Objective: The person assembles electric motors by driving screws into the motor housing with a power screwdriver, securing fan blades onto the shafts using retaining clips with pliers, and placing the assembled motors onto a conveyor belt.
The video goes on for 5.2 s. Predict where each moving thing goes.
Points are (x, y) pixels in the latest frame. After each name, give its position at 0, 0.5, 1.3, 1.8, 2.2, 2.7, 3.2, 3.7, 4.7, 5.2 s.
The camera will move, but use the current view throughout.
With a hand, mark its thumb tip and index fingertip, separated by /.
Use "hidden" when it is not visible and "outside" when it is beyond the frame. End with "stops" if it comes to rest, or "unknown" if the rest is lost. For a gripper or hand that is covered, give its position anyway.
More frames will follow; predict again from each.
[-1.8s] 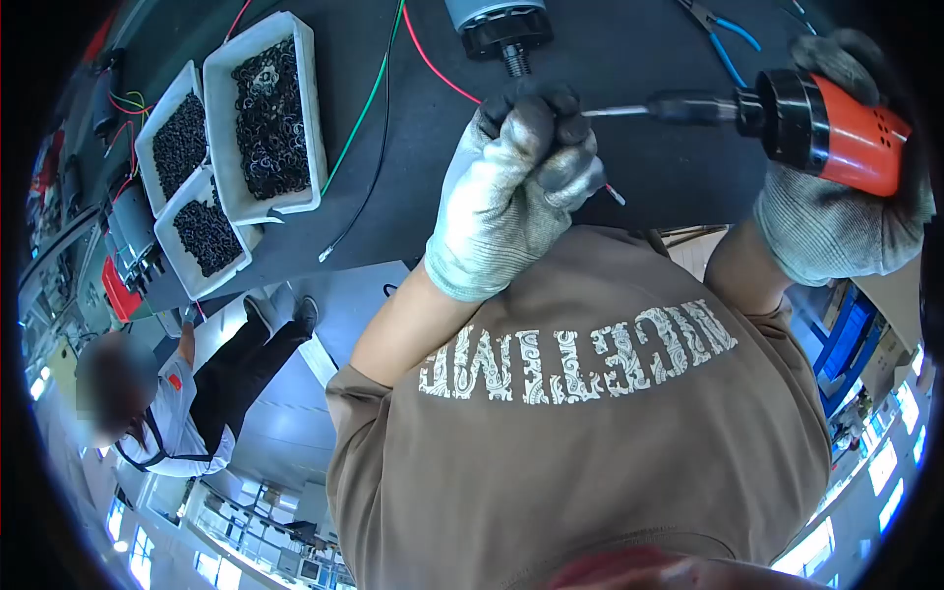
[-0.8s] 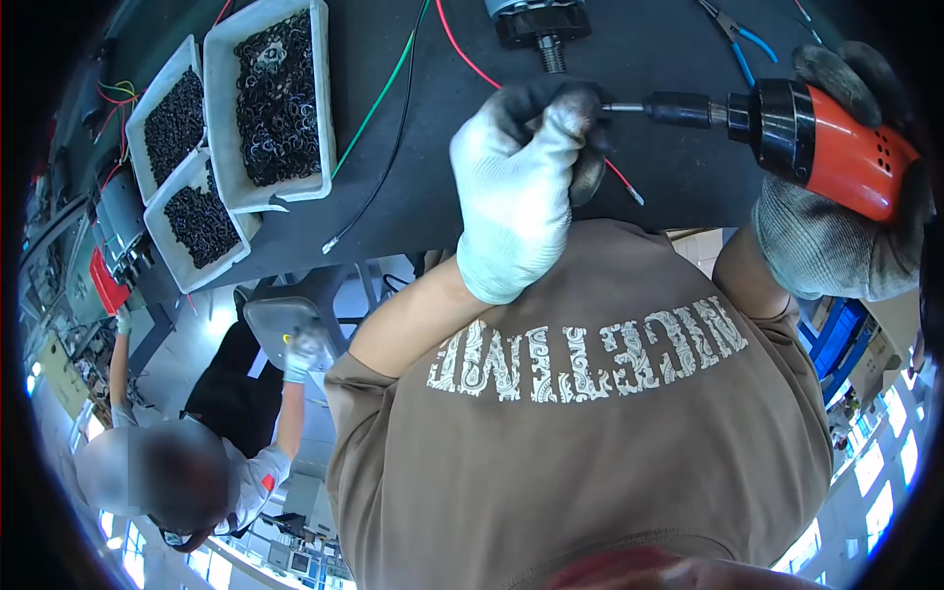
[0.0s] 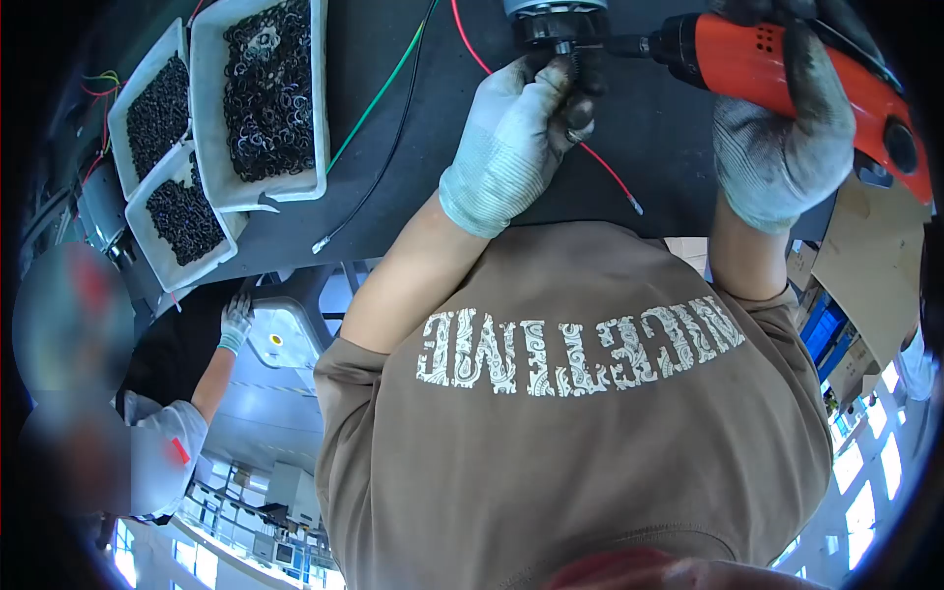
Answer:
orange power screwdriver: (770, 68) (757, 50) (831, 132) (823, 114) (859, 142) (835, 163) (836, 152) (815, 126) (862, 127) (844, 97)
left hand: (558, 59)/(582, 61) (570, 68)/(583, 72) (184, 172)/(173, 172) (159, 179)/(151, 176) (573, 60)/(600, 61) (621, 83)/(622, 105) (607, 89)/(628, 95) (615, 89)/(626, 111) (610, 89)/(631, 103) (594, 133)/(574, 114)

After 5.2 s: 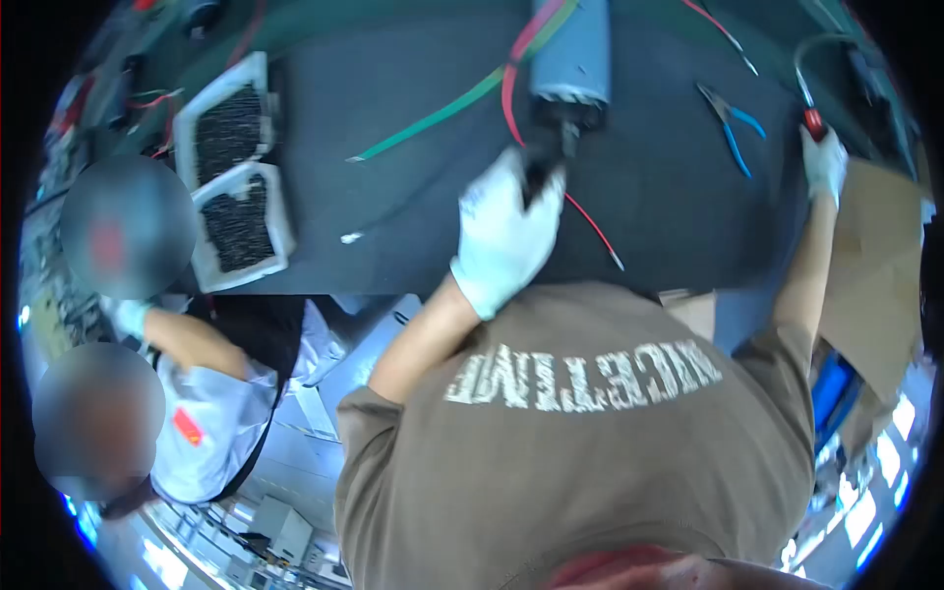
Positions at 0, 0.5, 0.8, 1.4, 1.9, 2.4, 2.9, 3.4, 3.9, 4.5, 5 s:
orange power screwdriver: (814, 127) (813, 231) stops
blue-handled pliers: (727, 118) (661, 155) (394, 179) (219, 184) (174, 191) stops
gray motor with green and red wires: (571, 56) (571, 56) (571, 56) (555, 25) outside outside stops
gray motor with red and black wires: hidden hidden hidden (151, 50) (151, 50) (151, 50) (139, 46) hidden outside (182, 32) (182, 32)
left hand: (557, 174)/(544, 162) (567, 265)/(537, 192) (389, 261)/(406, 259) (168, 188)/(167, 183) (489, 193)/(465, 191) unknown
right hand: (806, 124)/(827, 127) (660, 123)/(657, 106) (496, 84)/(548, 8) (543, 70)/outside outside unknown

